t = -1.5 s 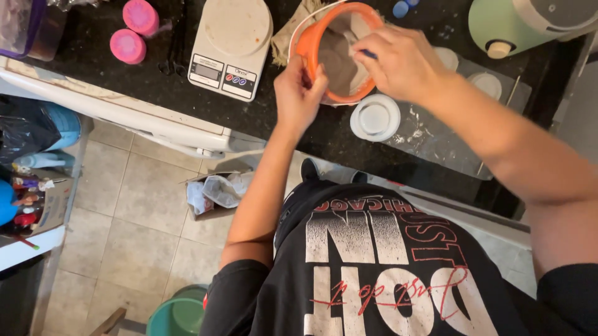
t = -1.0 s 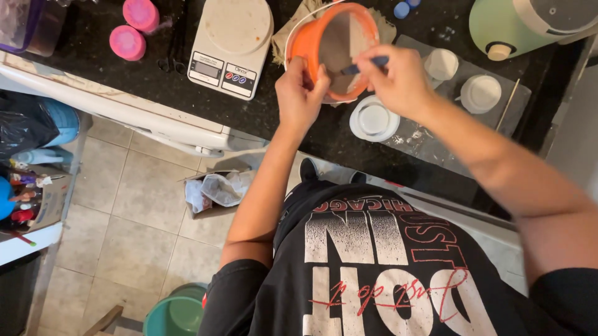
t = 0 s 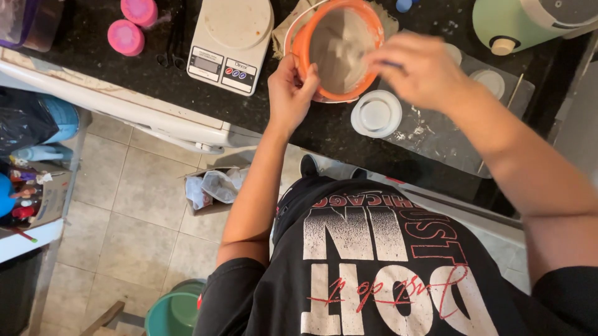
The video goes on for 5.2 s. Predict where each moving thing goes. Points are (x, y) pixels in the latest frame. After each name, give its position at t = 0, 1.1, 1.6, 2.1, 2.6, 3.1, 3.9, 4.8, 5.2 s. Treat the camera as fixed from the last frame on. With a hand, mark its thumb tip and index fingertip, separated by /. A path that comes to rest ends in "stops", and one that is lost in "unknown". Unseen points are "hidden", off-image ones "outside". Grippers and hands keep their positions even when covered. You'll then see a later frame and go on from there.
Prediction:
orange plastic bucket: (340, 49) (348, 80) (325, 101) (327, 105) (340, 81) (355, 67) (334, 68) (332, 69) (342, 71)
spoon with blue handle: (369, 60) (431, 90) (416, 124) (427, 127) (427, 89) (372, 89) (420, 120) (426, 126) (433, 120)
left hand: (315, 66)/(303, 81) (332, 87)/(321, 104) (307, 102)/(299, 122) (311, 106)/(304, 125) (327, 95)/(314, 109) (339, 84)/(321, 96) (318, 73)/(307, 87) (315, 73)/(304, 86) (326, 78)/(312, 90)
right hand: (369, 70)/(365, 63) (477, 88)/(463, 86) (446, 131)/(437, 123) (457, 140)/(449, 132) (471, 94)/(456, 87) (405, 85)/(392, 85) (455, 123)/(445, 119) (465, 130)/(451, 128) (478, 133)/(465, 125)

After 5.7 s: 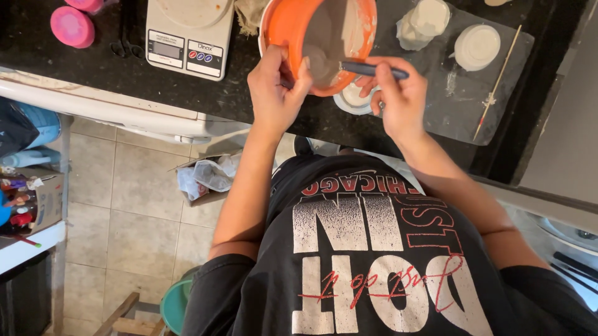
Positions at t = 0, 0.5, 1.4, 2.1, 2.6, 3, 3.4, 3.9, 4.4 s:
orange plastic bucket: (321, 43) (315, 43) (293, 50) (311, 18) (305, 6) (312, 25) stops
spoon with blue handle: (348, 66) (369, 55) (393, 113) (392, 35) (338, 1) outside outside outside outside
round translucent white silicone mold: (357, 96) (357, 96) (357, 96) (357, 96) (357, 96) (359, 85) (333, 99) (328, 99) (324, 100)
left hand: (305, 61)/(288, 72) (293, 53)/(282, 69) (272, 50)/(263, 67) (286, 24)/(273, 44) (280, 1)/(280, 19) (356, 110)/(334, 75) (337, 121)/(311, 93) (333, 122)/(305, 96) (328, 122)/(302, 94)
right hand: (380, 67)/(369, 62) (415, 56)/(402, 52) (414, 135)/(407, 128) (444, 40)/(428, 36) (413, 73)/(414, 50) (357, 114)/(374, 71) (337, 120)/(348, 81) (333, 119)/(342, 76) (328, 121)/(338, 83)

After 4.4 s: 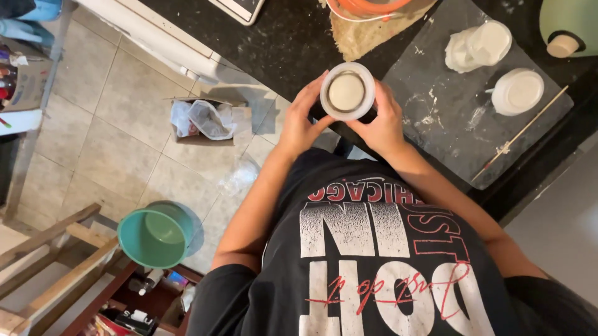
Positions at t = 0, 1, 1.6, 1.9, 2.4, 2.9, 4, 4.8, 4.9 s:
round translucent white silicone mold: (348, 91) (343, 94) (342, 93) (348, 100) (346, 102) (341, 91) outside hidden hidden
left hand: (343, 116)/(328, 77) (339, 119)/(324, 78) (336, 116)/(322, 79) (341, 120)/(333, 86) (329, 116)/(330, 94) (333, 115)/(318, 72) (432, 101)/(436, 32) unknown
right hand: (343, 113)/(368, 78) (341, 114)/(363, 81) (340, 113)/(361, 79) (338, 116)/(363, 84) (350, 113)/(363, 81) (341, 121)/(362, 80) (536, 115)/outside unknown

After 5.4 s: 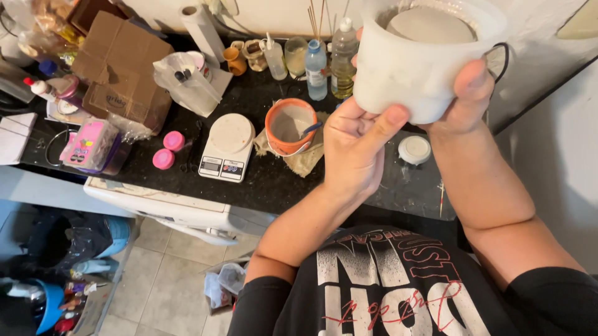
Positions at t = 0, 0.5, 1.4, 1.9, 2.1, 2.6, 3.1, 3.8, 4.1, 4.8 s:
round translucent white silicone mold: (422, 56) (439, 58) (412, 73) (397, 80) (393, 83) (384, 87) (384, 152) (355, 159) (357, 156) (390, 162)
left hand: (400, 113)/(396, 86) (370, 130)/(394, 108) (367, 139)/(378, 107) (366, 139)/(367, 115) (343, 132)/(351, 125) (302, 138)/(329, 116) (305, 169)/(304, 166) (306, 159)/(301, 164) (305, 168)/(304, 157) (310, 170)/(296, 170)
right hand: (477, 72)/(390, 24) (526, 50)/(408, 6) (413, 124)/(454, 39) unknown

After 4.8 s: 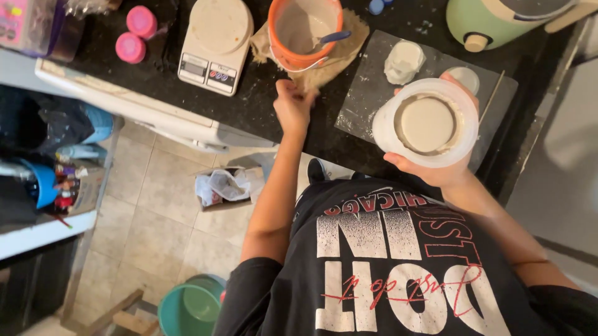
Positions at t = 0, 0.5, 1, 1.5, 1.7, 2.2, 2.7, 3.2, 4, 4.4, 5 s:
round translucent white silicone mold: (427, 123) (424, 84) (519, 4) (493, 45) (484, 22) (441, 76) (478, 112) (537, 304) outside outside outside
left hand: (314, 93)/(296, 90) (339, 112)/(330, 106) (343, 75)/(396, 67) (389, 44)/(439, 11) (366, 61)/(433, 21) (377, 119)/(411, 62) (416, 136)/(438, 77) (448, 248)/(526, 247) outside outside outside
right hand: (384, 157)/(448, 79) (393, 127)/(446, 34) (490, 52)/outside (425, 150)/outside (420, 118)/outside (408, 159)/outside (446, 219)/(588, 18) outside outside outside outside

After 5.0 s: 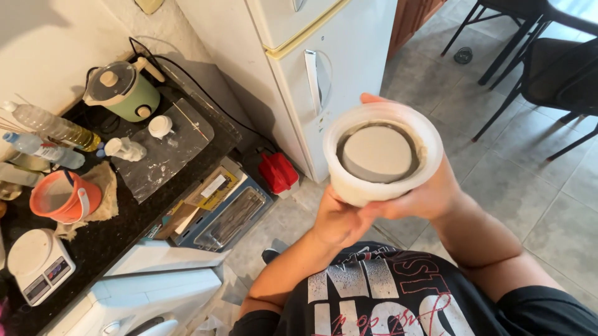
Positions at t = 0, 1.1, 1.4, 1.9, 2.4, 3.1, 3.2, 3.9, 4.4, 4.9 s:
round translucent white silicone mold: (381, 154) (292, 146) (214, 136) (88, 143) (57, 153) (102, 200) (110, 210) (116, 222) (116, 225) (112, 225)
left hand: (344, 216)/(372, 151) (294, 184)/(292, 152) (222, 178)/(230, 156) (94, 184)/(114, 153) (73, 186)/(82, 166) (113, 214)/(84, 215) (127, 219)/(97, 221) (117, 228)/(92, 227) stops
right hand: (369, 214)/(366, 102) (284, 201)/(268, 101) (206, 185)/(180, 105) (52, 180)/(35, 113) (38, 187)/outside (115, 217)/(83, 184) (122, 224)/(93, 195) (136, 233)/(124, 209) (135, 234)/(125, 211) (132, 235)/(120, 213)

